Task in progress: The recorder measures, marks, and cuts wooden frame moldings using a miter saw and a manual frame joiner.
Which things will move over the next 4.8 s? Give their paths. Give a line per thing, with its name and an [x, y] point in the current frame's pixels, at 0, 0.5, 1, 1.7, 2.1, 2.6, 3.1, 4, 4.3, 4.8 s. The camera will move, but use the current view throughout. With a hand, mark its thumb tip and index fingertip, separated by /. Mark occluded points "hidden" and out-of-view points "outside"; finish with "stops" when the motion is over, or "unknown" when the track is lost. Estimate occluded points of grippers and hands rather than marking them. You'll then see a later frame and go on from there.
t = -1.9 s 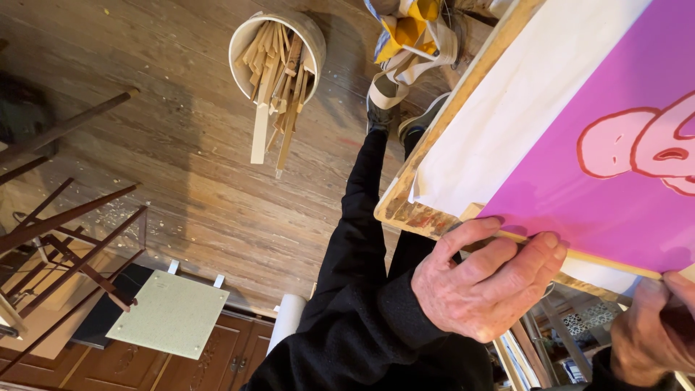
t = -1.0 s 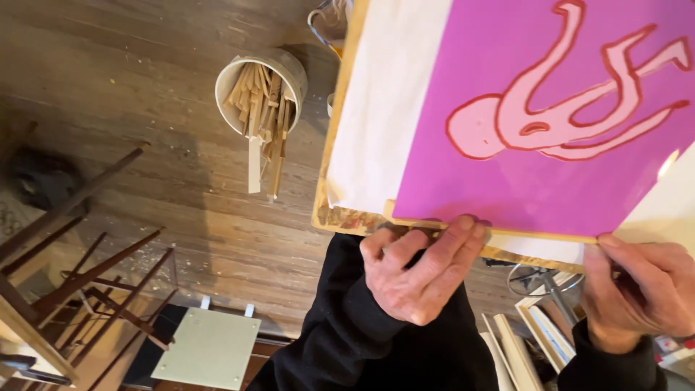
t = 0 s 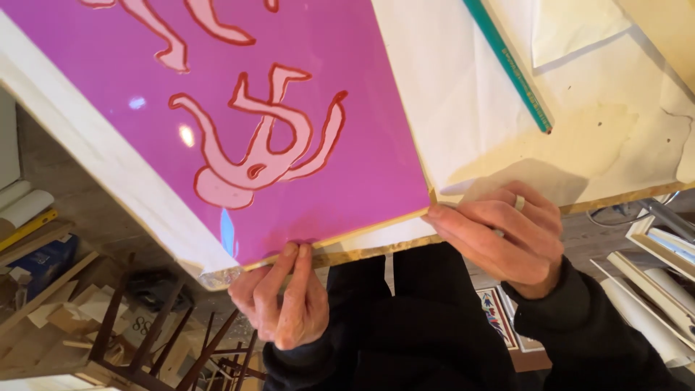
purple art print with pink figures: [233, 87] [233, 87] [202, 43] [237, 167] stops
green pencil: [506, 60] [506, 60] [506, 60] [506, 60] [492, 80] [626, 304] [487, 230] [453, 253] [444, 257] [445, 257]
short wooden molding strip: [342, 236] [293, 303] [293, 303] [293, 303] [315, 295] [348, 310] [377, 252] [358, 234] stops
left hand: [303, 246]/[305, 246] [260, 280]/[189, 266] [210, 249]/[120, 208] [122, 229]/[75, 203] [341, 297]/[329, 273] [378, 298]/[347, 246] [361, 265]/[373, 248] [355, 273]/[339, 243] stops
right hand: [437, 211]/[440, 207] [406, 232]/[428, 190] [380, 194]/[402, 116] [447, 173]/[464, 105] [494, 156]/[537, 133] [557, 292]/[553, 271] [434, 246]/[434, 232] [388, 234]/[402, 229] [383, 235]/[397, 232] [380, 234]/[395, 234]

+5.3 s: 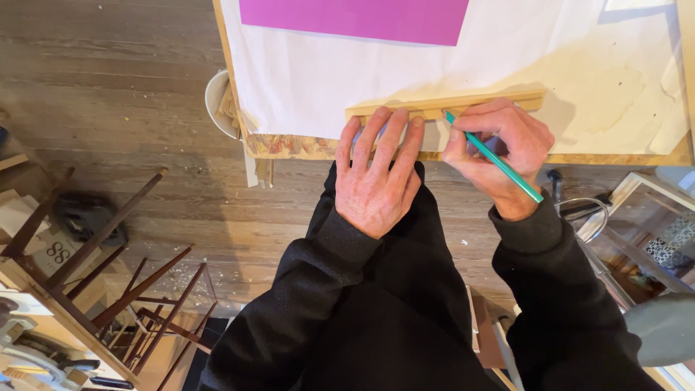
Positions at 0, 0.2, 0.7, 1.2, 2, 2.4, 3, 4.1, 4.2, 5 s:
green pencil: [493, 156] [495, 158] outside outside outside outside outside outside outside outside
short wooden molding strip: [445, 108] [447, 107] [468, 108] [484, 113] [486, 121] [535, 136] [626, 43] outside outside outside
left hand: [409, 164]/[417, 118] [411, 162]/[418, 118] [426, 151]/[435, 120] [450, 127]/[489, 90] [491, 150]/[488, 115] [562, 126]/[558, 112] [694, 67]/[645, 72] outside outside outside
right hand: [447, 123]/[465, 119] [449, 126]/[466, 122] [535, 59]/[557, 85] [550, 38]/[565, 70] outside outside outside outside outside outside

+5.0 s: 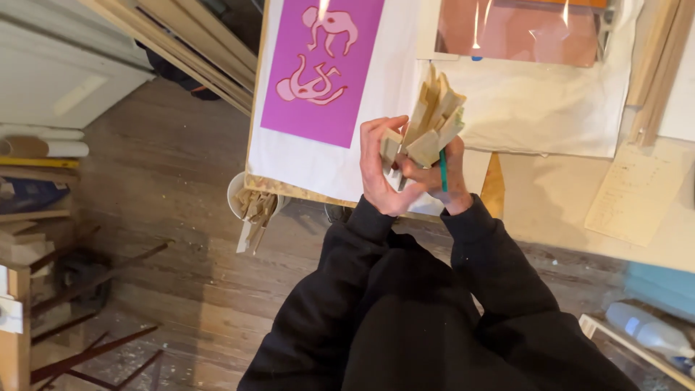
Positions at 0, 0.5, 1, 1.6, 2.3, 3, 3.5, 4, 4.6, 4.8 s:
green pencil: [443, 171] [416, 163] [412, 162] [404, 166] [460, 192] [451, 146] [445, 113] [436, 186] [430, 175] [428, 177]
short wooden molding strip: [389, 149] [381, 172] [380, 170] [375, 178] [340, 152] [328, 159] [335, 144] hidden hidden hidden
bundle of wooden molding strips: [429, 125] [409, 153] [411, 154] [396, 154] [355, 140] [346, 138] [344, 129] [398, 176] [404, 145] [404, 145]
long wooden molding strip: hidden hidden hidden hidden hidden hidden [407, 40] [440, 177] [429, 145] [429, 142]
left hand: [417, 171]/[400, 118] [423, 172]/[399, 138] [414, 169]/[395, 134] [407, 171]/[402, 143] [376, 159]/[381, 149] [367, 167]/[370, 158] [371, 154]/[371, 146] [415, 185]/[409, 165] [420, 171]/[412, 151] [418, 170]/[408, 150]
right hand: [401, 160]/[408, 133] [385, 171]/[397, 145] [381, 171]/[390, 148] [390, 157]/[389, 145] [426, 184]/[419, 168] unknown

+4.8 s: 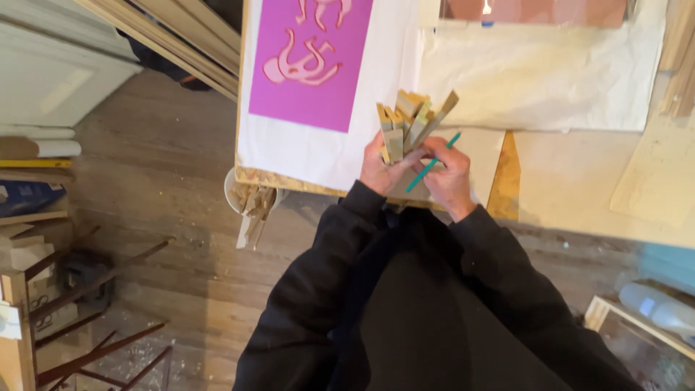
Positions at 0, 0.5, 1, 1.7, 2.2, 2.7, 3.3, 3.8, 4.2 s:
green pencil: [433, 162] [430, 167] [430, 172] [441, 198] [432, 199] [430, 92] [407, 71] [424, 173] [478, 207]
short wooden molding strip: hidden hidden [376, 138] [360, 145] [339, 141] [282, 146] [248, 101] [292, 98] [341, 156]
bundle of wooden molding strips: [404, 128] [406, 124] [392, 101] [377, 127] [358, 135] [309, 140] [277, 106] [319, 105] [368, 162]
long wooden molding strip: [433, 122] [437, 114] [421, 80] [391, 103] [380, 105] [414, 20] outside [414, 14] [414, 14]
left hand: [421, 155]/[410, 133] [421, 153]/[410, 126] [414, 141]/[406, 125] [405, 155]/[409, 148] [380, 151]/[392, 143] [323, 157]/[332, 145] [290, 122]/[301, 116] [328, 121]/[342, 117] [380, 181]/[389, 163]
right hand: [413, 162]/[417, 146] [411, 162]/[415, 147] [404, 166]/[411, 148] [405, 198]/[419, 177] [397, 201]/[404, 184] [406, 88]/[423, 81] [388, 69]/[411, 57] [422, 144]/[405, 152] [459, 188]/[448, 183]

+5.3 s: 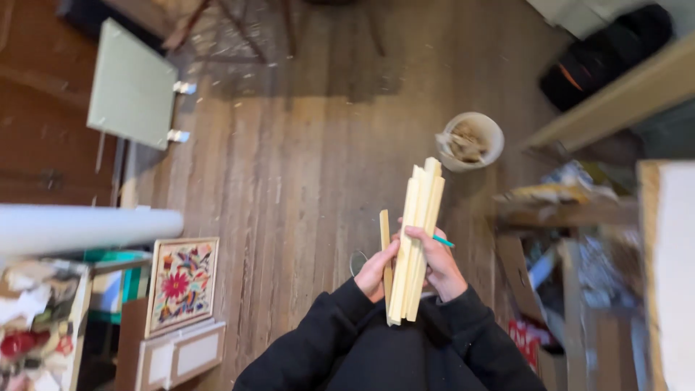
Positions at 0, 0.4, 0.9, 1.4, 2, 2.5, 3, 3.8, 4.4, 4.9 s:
green pencil: [439, 239] [334, 134] outside outside outside outside outside outside outside outside
short wooden molding strip: [387, 255] [270, 194] [193, 34] outside outside [149, 6] outside outside outside outside
bundle of wooden molding strips: [415, 243] [317, 140] outside outside outside outside outside outside outside outside
black smartphone: hidden hidden outside outside outside [161, 14] outside outside hidden hidden
left hand: [392, 245]/[408, 251] [277, 170]/[294, 177] [203, 20]/[213, 24] outside outside [161, 4]/[166, 19] outside outside outside outside
right hand: [411, 226]/[404, 220] [307, 129]/[305, 128] outside outside outside outside outside outside outside outside

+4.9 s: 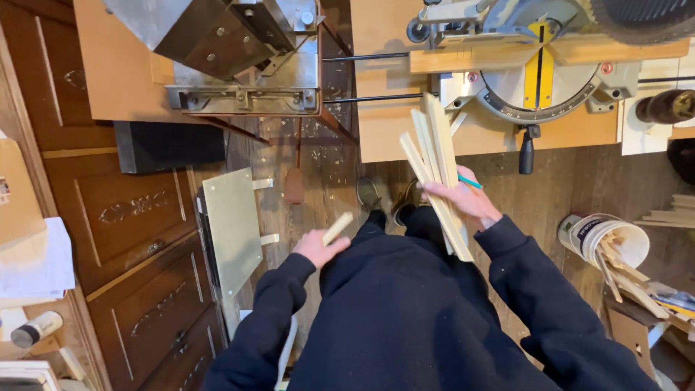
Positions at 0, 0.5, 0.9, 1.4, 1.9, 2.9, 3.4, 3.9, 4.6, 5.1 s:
green pencil: [468, 181] [479, 191] [495, 166] [462, 145] [444, 159] [551, 86] [563, 99] [482, 154] [324, 272] [306, 213]
short wooden molding strip: [333, 232] [388, 161] [383, 88] [393, 140] [350, 155] [411, 131] [400, 127] [400, 133] [166, 188] [112, 164]
bundle of wooden molding strips: [443, 177] [453, 187] [465, 161] [430, 152] [416, 151] [518, 88] stops
medium wooden molding strip: [434, 195] [444, 193] [461, 167] [430, 158] [378, 160] [458, 138] [452, 135] [440, 131] [272, 246] [243, 193]
left hand: [349, 243]/[340, 240] [390, 159]/[393, 146] [386, 102]/[381, 93] [419, 137]/[408, 136] [373, 147]/[366, 145] [431, 120]/[432, 126] [421, 111]/[419, 115] [435, 123]/[431, 122] [229, 199]/[225, 178] [160, 158]/[168, 148]
right hand: [426, 190]/[421, 182] [444, 186]/[436, 179] [460, 161]/[452, 156] [432, 143]/[425, 135] [422, 161]/[424, 150] [523, 98]/[535, 66] [534, 96]/[539, 81] [445, 162]/[452, 129] [290, 243]/[273, 232] [277, 200]/[268, 200]

